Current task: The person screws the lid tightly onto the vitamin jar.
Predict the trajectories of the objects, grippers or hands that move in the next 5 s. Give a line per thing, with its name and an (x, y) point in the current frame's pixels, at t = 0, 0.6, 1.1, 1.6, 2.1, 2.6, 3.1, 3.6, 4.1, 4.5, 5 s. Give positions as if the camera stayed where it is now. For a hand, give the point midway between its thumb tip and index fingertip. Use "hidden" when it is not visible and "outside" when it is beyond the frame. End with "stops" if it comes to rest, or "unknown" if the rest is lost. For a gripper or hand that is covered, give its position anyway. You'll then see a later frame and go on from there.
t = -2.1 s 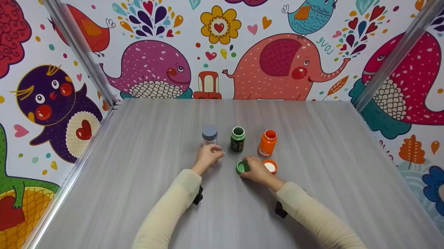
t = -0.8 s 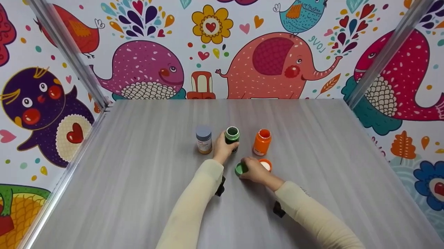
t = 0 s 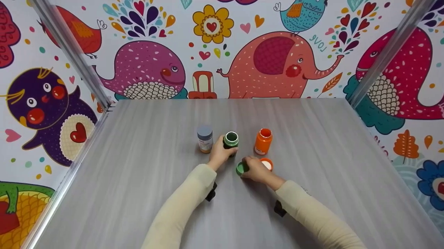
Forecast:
dark green vitamin jar: (230, 145) (224, 155) (222, 158) stops
green jar lid: (241, 169) (242, 169) (242, 169) (241, 169) (240, 167) (240, 151) (238, 150) (234, 148) (224, 151) stops
left hand: (232, 145) (227, 155) (224, 158) (225, 161) stops
right hand: (242, 172) (242, 172) (241, 172) (241, 172) (241, 170) (238, 155) (236, 153) (229, 150) (221, 154) stops

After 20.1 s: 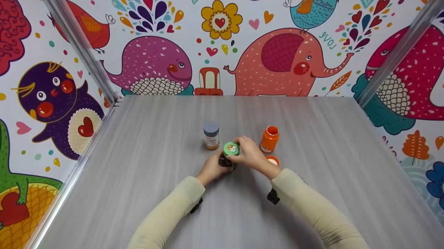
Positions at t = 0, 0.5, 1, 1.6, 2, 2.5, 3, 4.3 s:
dark green vitamin jar: (228, 160) (227, 160) (230, 157) (234, 147) (235, 141) (240, 136) stops
green jar lid: (231, 149) (231, 149) (231, 146) (235, 136) (236, 130) (240, 125) stops
left hand: (230, 164) (229, 163) (231, 161) (232, 151) (231, 147) (236, 149) (234, 147) (225, 155)
right hand: (230, 153) (230, 153) (237, 155) (264, 161) (272, 162) (274, 159) (277, 153) (269, 140)

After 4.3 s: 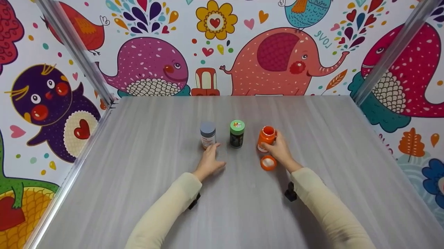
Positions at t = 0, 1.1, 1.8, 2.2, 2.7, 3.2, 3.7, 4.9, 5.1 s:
orange vitamin bottle: (266, 139) (254, 146) (239, 158) stops
left hand: (222, 156) (221, 159) (222, 161) (223, 161) (223, 162) (233, 162) (238, 162) stops
right hand: (266, 140) (253, 146) (237, 158) (237, 157) (251, 157) (269, 162) (271, 165) (267, 166) (266, 163)

